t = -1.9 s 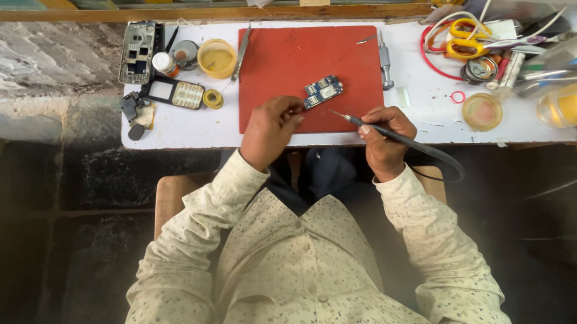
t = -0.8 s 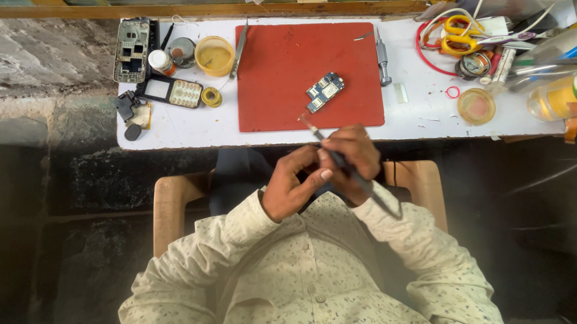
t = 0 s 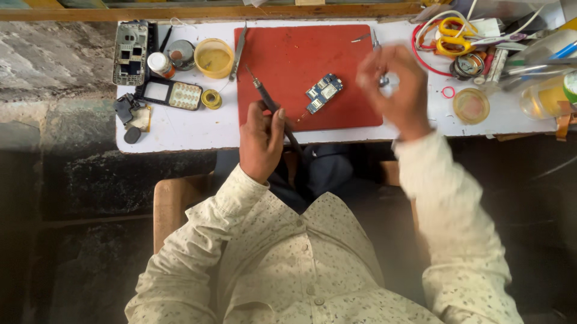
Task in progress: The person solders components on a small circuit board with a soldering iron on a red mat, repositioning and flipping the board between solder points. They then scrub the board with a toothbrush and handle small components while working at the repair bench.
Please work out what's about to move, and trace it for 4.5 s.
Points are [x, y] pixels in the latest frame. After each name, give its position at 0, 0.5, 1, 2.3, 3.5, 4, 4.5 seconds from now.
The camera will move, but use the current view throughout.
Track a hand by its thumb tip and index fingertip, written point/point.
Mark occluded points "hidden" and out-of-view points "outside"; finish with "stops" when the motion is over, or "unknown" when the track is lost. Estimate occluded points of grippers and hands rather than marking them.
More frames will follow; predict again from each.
gray soldering iron: [274, 110] [266, 101] [264, 101] [267, 98] [283, 99] stops
short piece of solder wire: [356, 40] [355, 36] [346, 35] [299, 35] [323, 98] [316, 98] [316, 99]
left hand: [281, 111]/[273, 111] [274, 104]/[268, 101] [271, 103]/[264, 103] [276, 100]/[268, 101] [292, 106]/[282, 101] stops
right hand: [364, 78]/[370, 78] [362, 39]/[365, 30] [350, 38]/[357, 33] [307, 33]/[305, 32] [330, 101]/[330, 96] [322, 101]/[321, 94] [322, 102]/[321, 97]

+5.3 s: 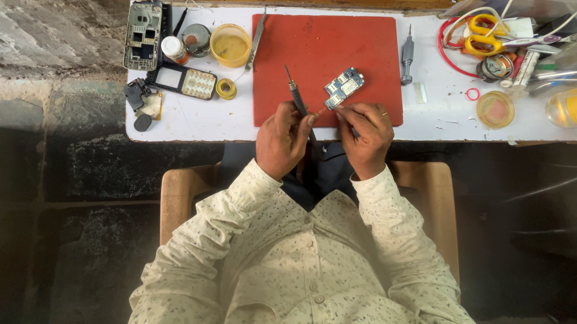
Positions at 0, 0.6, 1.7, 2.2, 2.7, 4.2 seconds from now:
gray soldering iron: [301, 107] [302, 108] [302, 109] [303, 108] [302, 107] [376, 161]
short piece of solder wire: [334, 109] [333, 110] [335, 111] [335, 110] [335, 109] [434, 76]
left hand: [313, 116]/[300, 113] [314, 116]/[301, 115] [314, 116]/[300, 115] [315, 116]/[301, 115] [315, 115]/[300, 114] [379, 156]/[376, 161]
right hand: [341, 112]/[340, 107] [342, 114]/[341, 109] [342, 113]/[342, 109] [342, 112]/[341, 107] [343, 111]/[341, 107] [361, 213]/[389, 158]

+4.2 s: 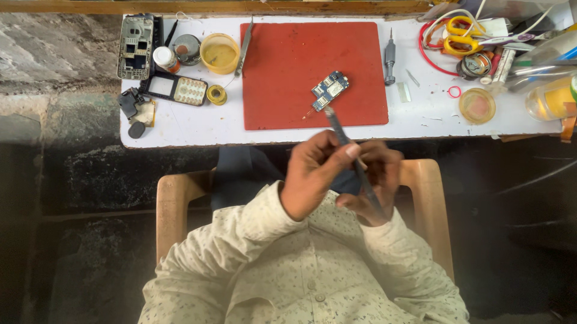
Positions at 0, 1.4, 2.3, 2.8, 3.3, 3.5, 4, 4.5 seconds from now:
gray soldering iron: [352, 155] [383, 116] [375, 123] [373, 122] stops
left hand: [353, 150]/[352, 155] [297, 116]/[296, 101] [304, 112]/[301, 110] stops
right hand: [340, 206]/[365, 152] [357, 110]/[355, 104] [344, 114]/[345, 106] [344, 114]/[344, 104] [341, 114]/[342, 105] stops

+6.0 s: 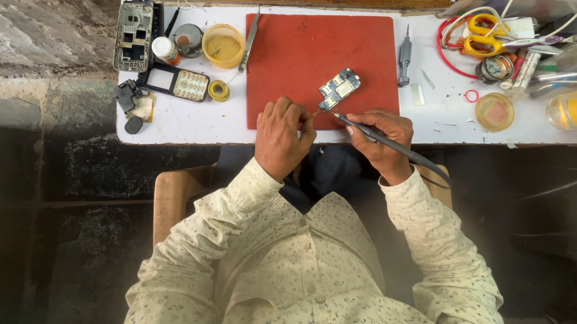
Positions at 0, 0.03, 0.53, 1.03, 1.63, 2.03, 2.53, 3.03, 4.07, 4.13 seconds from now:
tiny component with thin wire leads: [316, 112] [316, 113] [316, 112] [316, 112] [315, 113] [315, 114] [289, 94] [275, 85] stops
left hand: [308, 121]/[304, 119] [308, 121]/[304, 119] [308, 120]/[304, 118] [308, 120]/[304, 118] [307, 121]/[304, 117] [305, 122]/[301, 117] [280, 103]/[274, 103] [269, 96]/[263, 96] [305, 119]/[305, 118] [308, 121]/[307, 120]
right hand: [349, 126]/[351, 115] [349, 126]/[351, 115] [349, 126]/[351, 115] [348, 126]/[351, 115] [348, 127]/[350, 115] [348, 127]/[350, 115] [357, 127]/[357, 116] [362, 123]/[363, 115] stops

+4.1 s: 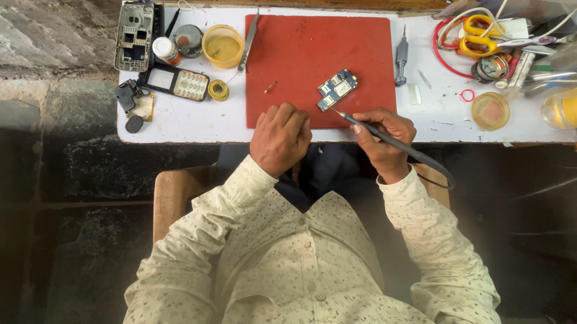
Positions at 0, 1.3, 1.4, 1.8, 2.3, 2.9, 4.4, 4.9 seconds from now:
gray soldering iron: [383, 136] [397, 136] [397, 136] [393, 137] [389, 138] [392, 140] [385, 142] [385, 142]
left hand: [305, 120]/[304, 119] [349, 95]/[346, 68] [349, 93]/[344, 66] [350, 87]/[342, 60] [346, 95]/[343, 66] [347, 95]/[350, 67] [340, 74]/[340, 56] [340, 74]/[340, 56]
right hand: [356, 123]/[359, 115] [369, 129]/[369, 125] [370, 129]/[368, 125] [365, 127]/[366, 122] [361, 127]/[363, 121] [364, 128]/[365, 122] [360, 125]/[364, 119] [360, 125]/[363, 119]

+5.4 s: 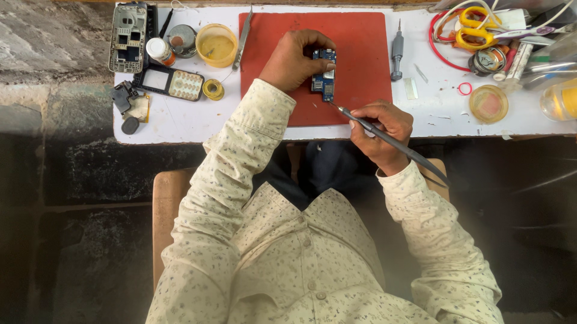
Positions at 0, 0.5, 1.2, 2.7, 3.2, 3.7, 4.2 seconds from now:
gray soldering iron: [380, 134] [381, 134] [392, 124] [387, 132] stops
right hand: [353, 119]/[357, 113] [353, 118]/[356, 112] [367, 111]/[372, 104] [357, 118]/[362, 113] stops

